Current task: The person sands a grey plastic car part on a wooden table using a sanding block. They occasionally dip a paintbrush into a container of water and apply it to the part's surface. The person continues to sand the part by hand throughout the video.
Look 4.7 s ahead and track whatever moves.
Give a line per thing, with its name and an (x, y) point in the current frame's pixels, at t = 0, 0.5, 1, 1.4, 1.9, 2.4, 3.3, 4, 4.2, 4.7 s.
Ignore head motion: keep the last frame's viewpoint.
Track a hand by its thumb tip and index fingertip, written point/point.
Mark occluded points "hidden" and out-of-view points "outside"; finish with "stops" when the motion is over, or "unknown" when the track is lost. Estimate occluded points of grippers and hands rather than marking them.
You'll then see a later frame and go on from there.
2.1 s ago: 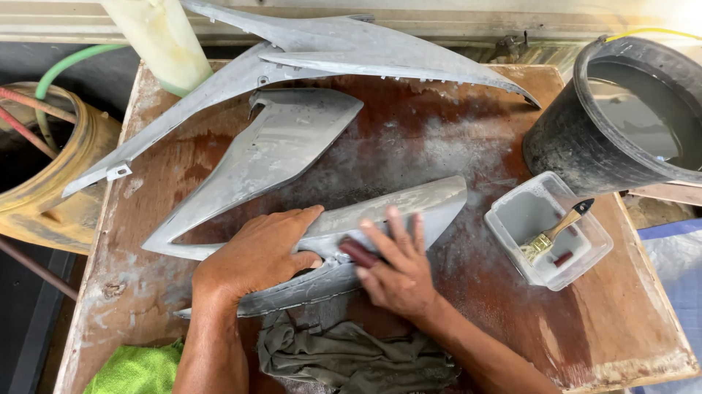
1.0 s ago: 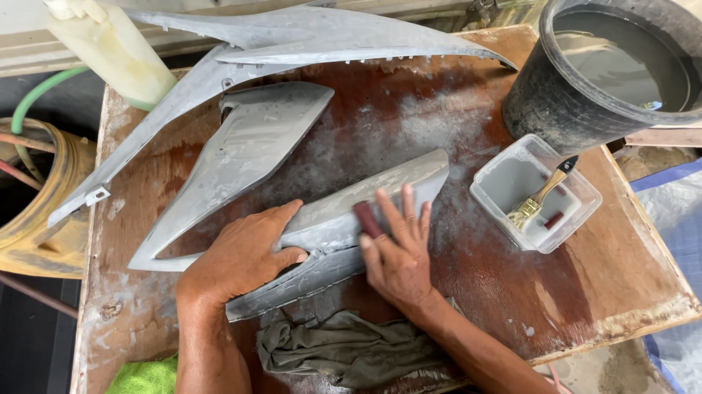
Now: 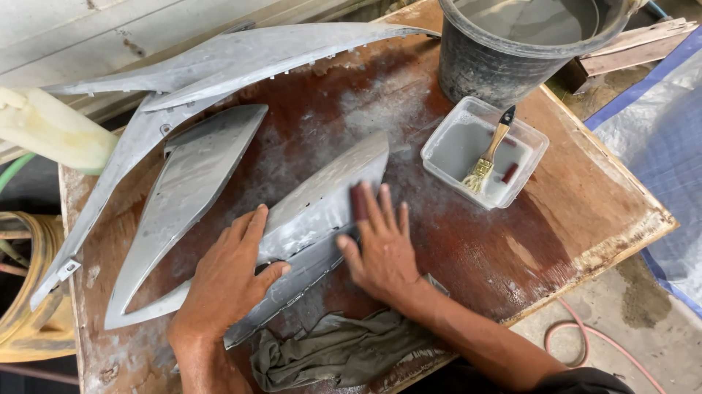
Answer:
maroon sandpaper roll: (359, 202) (340, 218) (337, 210) (359, 182) (356, 172) (340, 183) (308, 188) (324, 169) (296, 190) (341, 162)
grey V-shaped plastic fairing panel: (294, 232) (293, 230) (291, 229) (291, 225) (289, 224) (279, 221) (247, 220) stops
right hand: (342, 237)/(358, 194) (325, 256)/(337, 203) (329, 246)/(335, 200) (348, 210)/(359, 212) (351, 204)/(352, 172) (344, 202)/(332, 180) (313, 202)/(304, 193) (326, 182)/(328, 185) (302, 201)/(294, 196) (346, 174)/(344, 174)

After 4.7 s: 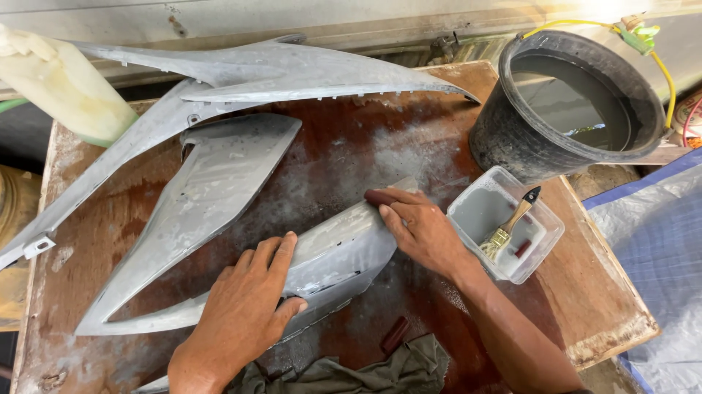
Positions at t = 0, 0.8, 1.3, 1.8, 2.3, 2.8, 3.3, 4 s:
maroon sandpaper roll: (380, 197) (466, 194) (483, 204) (492, 207) (413, 205) (368, 210) (355, 215) (288, 243)
grey V-shaped plastic fairing panel: (315, 260) (396, 262) (396, 262) (396, 262) (396, 262) (312, 269) (286, 258) (269, 265)
left hand: (301, 301)/(289, 238) (348, 282)/(327, 227) (488, 239)/(480, 212) (493, 237)/(464, 231) (362, 243)/(355, 213) (313, 287)/(271, 247) (314, 290)/(270, 246) (307, 292)/(260, 237)
right hand: (384, 212)/(376, 209) (465, 211)/(457, 210) (482, 222)/(485, 215) (483, 226)/(488, 220) (416, 226)/(420, 243) (367, 228)/(370, 225) (352, 234)/(347, 214) (296, 266)/(292, 249)

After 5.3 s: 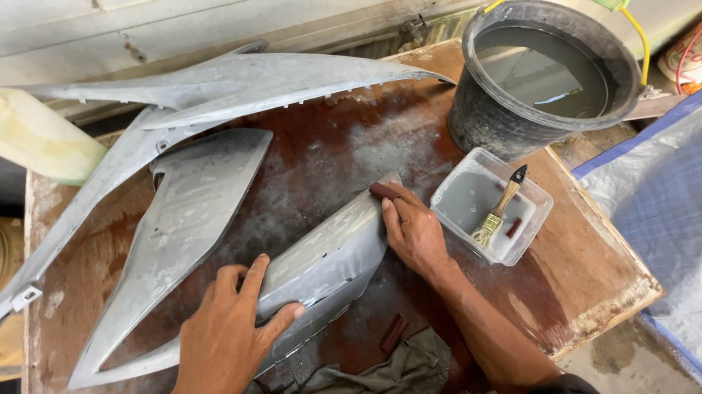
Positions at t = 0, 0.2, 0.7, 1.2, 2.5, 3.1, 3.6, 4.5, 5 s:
maroon sandpaper roll: (384, 192) (385, 191) (394, 189) (392, 194) (395, 204) (396, 199) (394, 198) (366, 209) (356, 210)
grey V-shaped plastic fairing panel: (298, 279) (312, 273) (336, 260) (336, 256) (336, 257) (335, 257) (330, 260) (322, 263) (319, 263)
left hand: (297, 306)/(260, 263) (322, 293)/(276, 248) (325, 291)/(294, 238) stops
right hand: (386, 204)/(381, 206) (386, 205)/(382, 209) (391, 203)/(384, 199) (391, 209)/(388, 197) (393, 220)/(391, 226) (396, 213)/(391, 204) (393, 213)/(388, 200) (367, 224)/(368, 235) (364, 226)/(353, 217)

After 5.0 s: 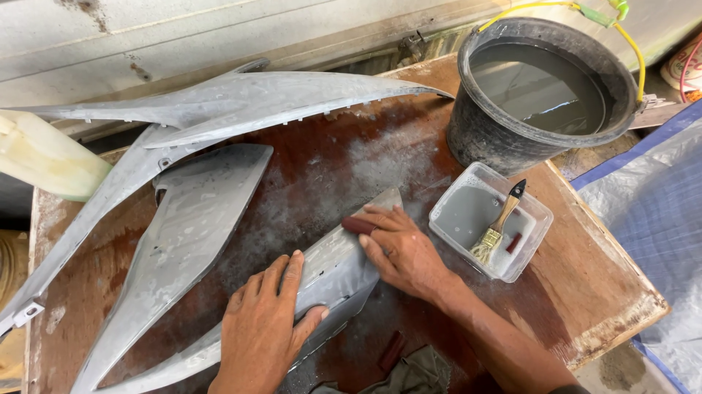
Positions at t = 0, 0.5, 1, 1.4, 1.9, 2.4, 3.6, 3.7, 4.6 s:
maroon sandpaper roll: (358, 225) (374, 207) (388, 187) (387, 188) (389, 190) (393, 189) (378, 211) (388, 215) (380, 264)
right hand: (365, 242)/(354, 232) (376, 220)/(369, 216) (394, 192)/(391, 194) (394, 189)/(391, 192) (395, 193)/(391, 194) (398, 193)/(394, 199) (382, 226)/(375, 222) (391, 232)/(384, 218) (364, 293)/(378, 252)

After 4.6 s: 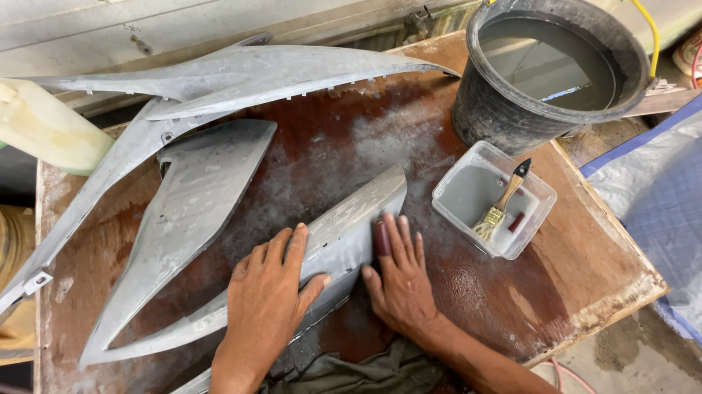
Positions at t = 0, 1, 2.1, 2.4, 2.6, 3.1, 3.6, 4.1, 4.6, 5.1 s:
maroon sandpaper roll: (381, 239) (381, 233) (373, 234) (374, 229) (360, 243) (357, 241) (359, 234) (366, 220) (365, 221) (349, 245)
grey V-shaped plastic fairing panel: (320, 254) (322, 246) (319, 247) (321, 246) (321, 244) (318, 241) (315, 238) stops
left hand: (329, 276)/(299, 229) (327, 268)/(296, 224) (322, 265)/(294, 226) (321, 257)/(293, 222) (318, 253)/(294, 222) (314, 251)/(290, 219) (312, 243)/(288, 216) stops
right hand: (364, 267)/(379, 226) (365, 272)/(380, 221) (355, 267)/(367, 227) (355, 263)/(372, 218) (343, 279)/(355, 232) (344, 274)/(353, 230) (346, 270)/(358, 222) (348, 255)/(363, 211) (347, 257)/(362, 213) (337, 287)/(346, 233)

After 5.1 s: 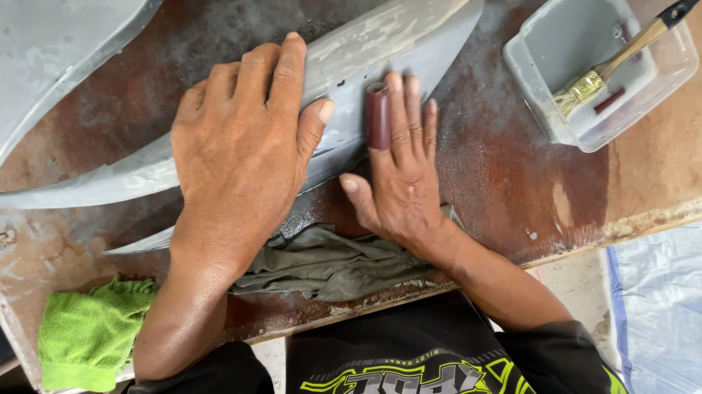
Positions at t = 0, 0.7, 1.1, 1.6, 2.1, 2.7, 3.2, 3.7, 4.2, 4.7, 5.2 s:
maroon sandpaper roll: (377, 117) (414, 97) (434, 83) (430, 87) (393, 129) (429, 112) (422, 106) (443, 90) (471, 55) (487, 40) (467, 55)
left hand: (323, 99)/(290, 36) (323, 105)/(284, 45) (321, 100)/(283, 42) (323, 96)/(285, 41) (321, 94)/(285, 41) (319, 95)/(283, 43) (315, 94)/(282, 45) (319, 97)/(283, 50) (324, 94)/(285, 44) (323, 98)/(285, 48) (323, 96)/(287, 50)
right hand: (347, 175)/(376, 98) (374, 147)/(415, 78) (385, 130)/(431, 66) (392, 140)/(432, 71) (346, 184)/(393, 110) (374, 159)/(430, 94) (371, 156)/(424, 88) (401, 136)/(444, 69) (430, 100)/(470, 40) (445, 83)/(477, 34) (426, 100)/(461, 39)

